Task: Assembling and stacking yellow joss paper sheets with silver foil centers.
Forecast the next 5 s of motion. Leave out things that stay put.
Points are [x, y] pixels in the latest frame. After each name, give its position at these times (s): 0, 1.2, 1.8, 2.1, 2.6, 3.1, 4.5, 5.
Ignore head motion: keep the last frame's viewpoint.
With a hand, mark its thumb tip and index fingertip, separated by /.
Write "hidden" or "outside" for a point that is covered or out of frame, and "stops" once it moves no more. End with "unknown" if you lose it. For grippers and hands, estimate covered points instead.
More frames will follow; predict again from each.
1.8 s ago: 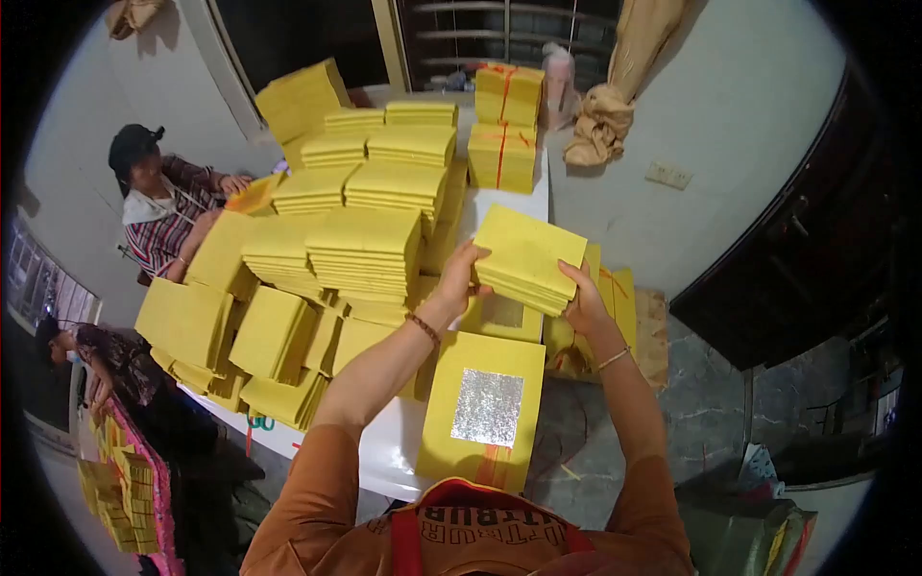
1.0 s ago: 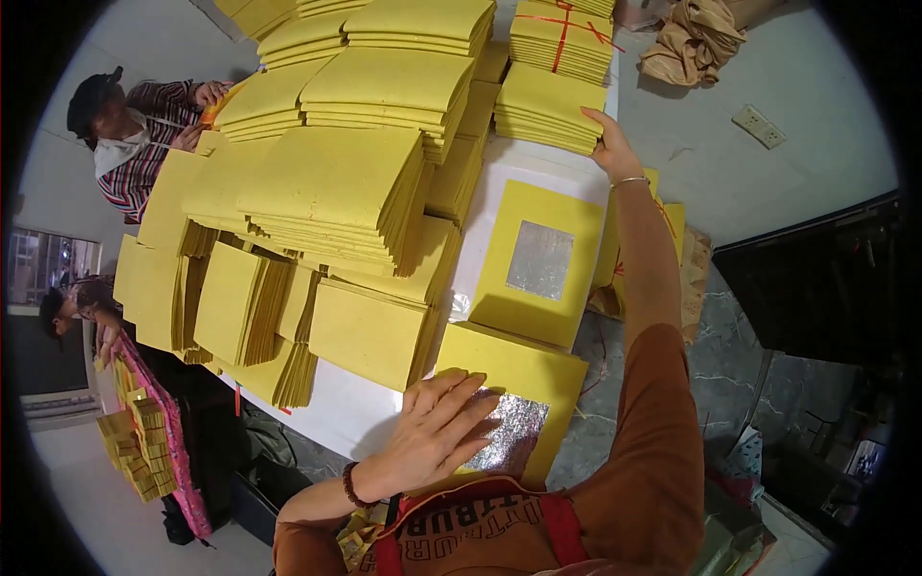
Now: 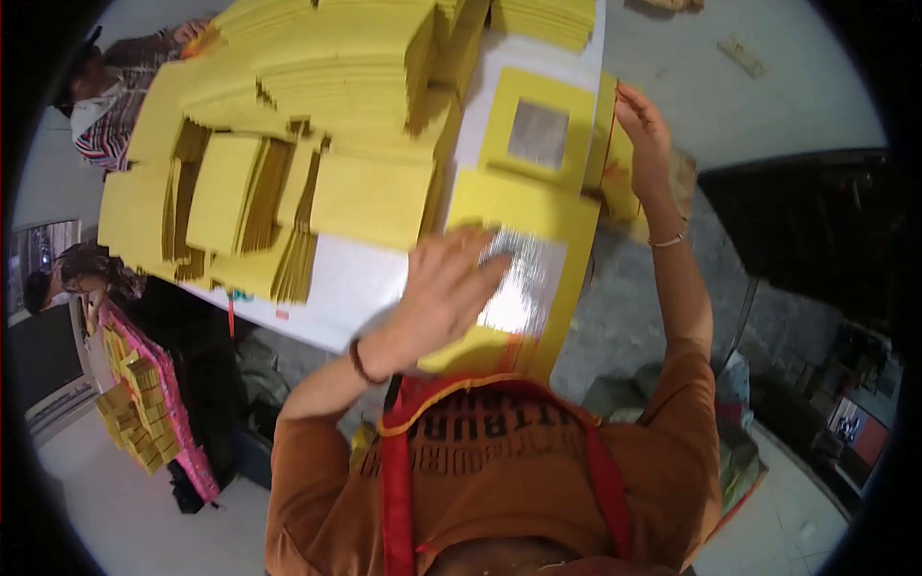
batch of yellow joss sheets with silver foil: [516, 281] [520, 259] stops
left hand: [487, 289]/[503, 261] [474, 331]/[471, 318] [468, 323]/[468, 313] [472, 338]/[495, 323] [471, 353]/[513, 340] [465, 353]/[510, 339] [471, 330]/[493, 310] [454, 304]/[482, 281]
right hand: [621, 106]/[626, 85] [557, 300]/[536, 288] [541, 325]/[540, 302] [545, 323]/[540, 305] [552, 316]/[548, 295] [555, 314]/[547, 295] [549, 321]/[550, 293] [548, 315]/[549, 298]

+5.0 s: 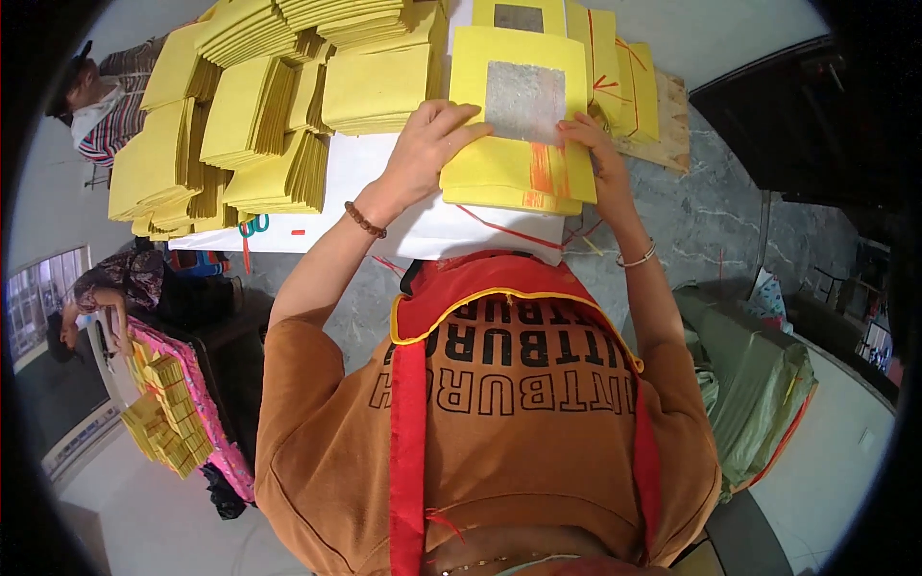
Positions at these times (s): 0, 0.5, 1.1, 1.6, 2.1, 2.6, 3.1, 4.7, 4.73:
batch of yellow joss sheets with silver foil: [523, 109] [516, 135] [513, 112] [512, 102] [512, 105] [512, 102] [543, 6] outside outside
left hand: [469, 155]/[491, 121] [466, 178]/[484, 161] [467, 123]/[455, 130] [481, 115]/[465, 78] [519, 204]/[533, 142] [504, 165]/[533, 128] [535, 105]/[559, 58] [528, 172]/[535, 122] [527, 172]/[535, 122]
right hand: [564, 159]/[561, 139] [564, 208]/[561, 184] [561, 149]/[567, 121] [560, 141]/[566, 119] [540, 167]/[558, 133] [572, 164]/[571, 131] [613, 51]/[601, 25] outside outside

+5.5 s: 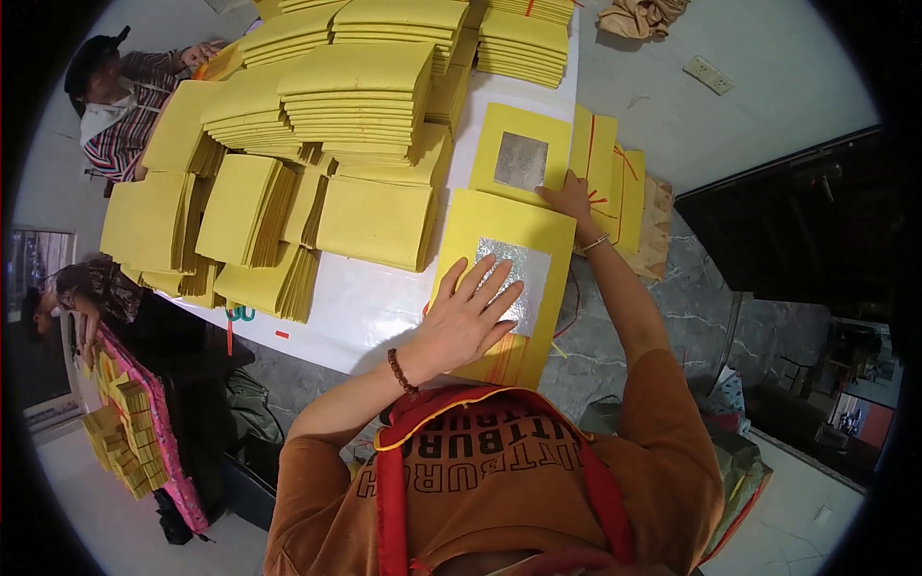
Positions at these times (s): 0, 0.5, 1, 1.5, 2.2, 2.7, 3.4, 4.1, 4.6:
right hand: [540, 191]/[561, 174] [548, 179]/[567, 168] [542, 171]/[554, 186] [592, 197]/[592, 184] [579, 323]/[577, 282] [538, 345]/[528, 335] [524, 349]/[529, 324] [532, 361]/[534, 324] [558, 366]/[537, 325]

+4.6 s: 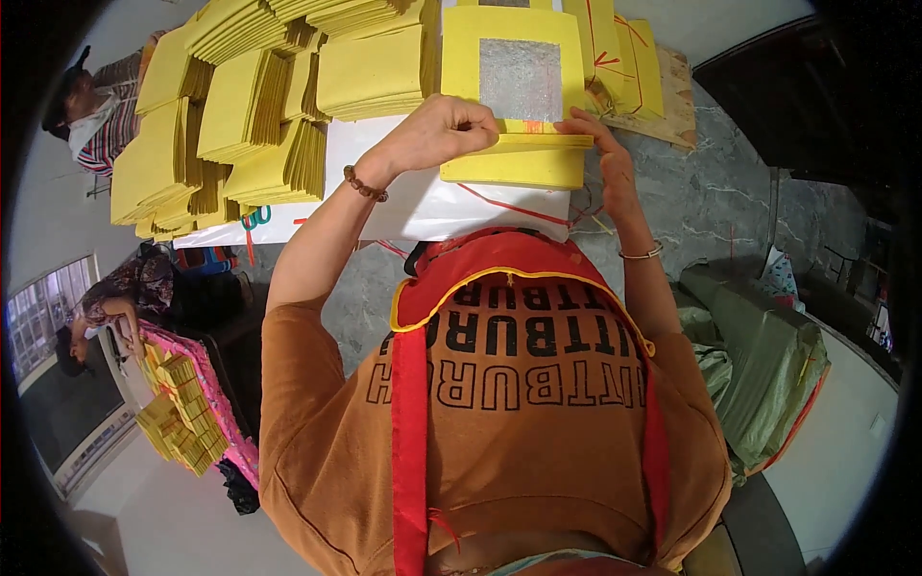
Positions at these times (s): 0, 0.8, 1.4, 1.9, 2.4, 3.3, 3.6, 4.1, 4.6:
batch of yellow joss sheets with silver foil: [519, 81] [519, 81] [519, 82] [518, 81] [520, 90] [515, 107] [515, 106] [512, 105] [528, 102]
left hand: [490, 138]/[489, 143] [494, 142]/[505, 139] [495, 166]/[514, 147] [491, 151]/[499, 132] [445, 122]/[477, 101] [457, 116]/[438, 80] [454, 116]/[440, 78] [525, 143]/[532, 95] [531, 161]/[541, 108]
right hand: [598, 155]/[565, 126] [566, 151]/[562, 131] [576, 135]/[569, 120] [563, 143]/[569, 116] [568, 132]/[571, 108] [566, 130]/[571, 104] [565, 125]/[572, 103] [558, 133]/[566, 109] [529, 190]/[545, 138]

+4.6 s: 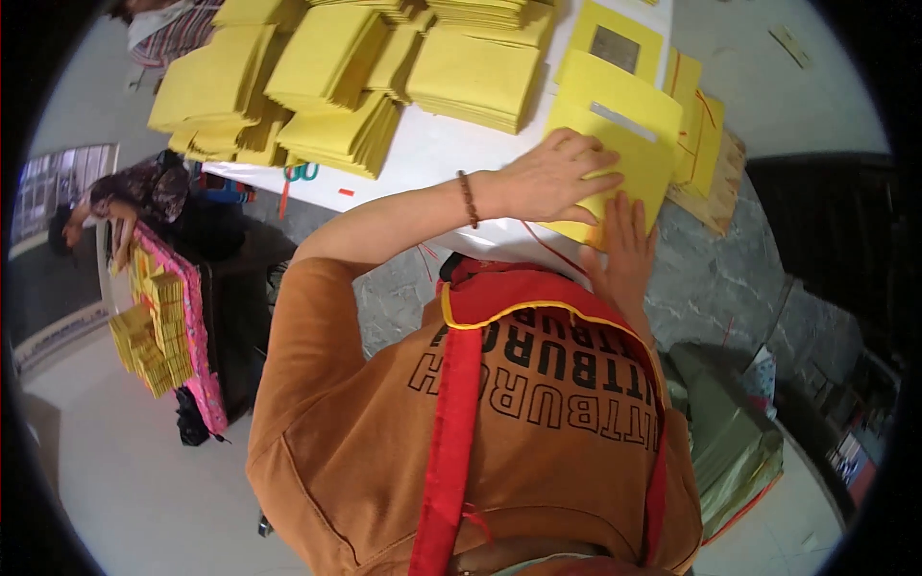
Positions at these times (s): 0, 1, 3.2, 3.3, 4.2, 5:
batch of yellow joss sheets with silver foil: [612, 170] [430, 182] [456, 195] stops
left hand: [592, 221]/[619, 177] [438, 209]/[445, 177] [554, 227]/[586, 216] [554, 226]/[587, 215] [553, 225]/[578, 212] [564, 190]/[593, 189]
right hand: [580, 245]/[610, 202] [665, 231]/[663, 189] [634, 221]/[626, 199] [634, 221]/[627, 199] [635, 219]/[627, 200] [619, 230]/[640, 182]

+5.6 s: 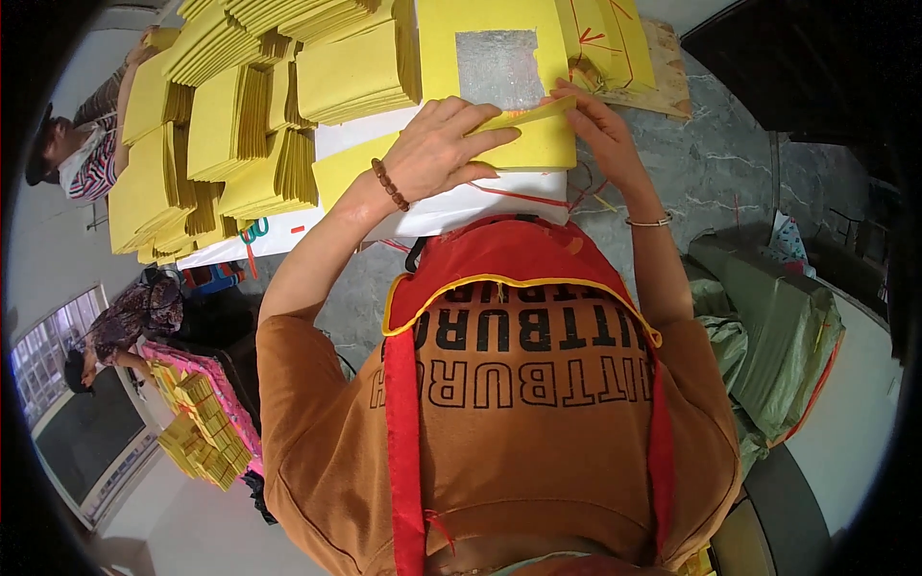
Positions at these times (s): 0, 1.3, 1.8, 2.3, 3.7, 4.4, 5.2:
batch of yellow joss sheets with silver foil: [498, 69] [499, 71] [499, 69] [496, 65] [496, 66] [497, 68] [513, 102]
left hand: [486, 166]/[516, 132] [481, 166]/[499, 135] [487, 162]/[501, 133] [481, 137]/[480, 126] [475, 135]/[475, 134] [481, 147]/[476, 133] [441, 133]/[468, 110]
right hand: [570, 113]/[552, 93] [539, 170]/[571, 108] [546, 147]/[576, 100] [552, 125]/[573, 89] [575, 117]/[574, 93] [531, 118]/[539, 60] [571, 130]/[563, 115]

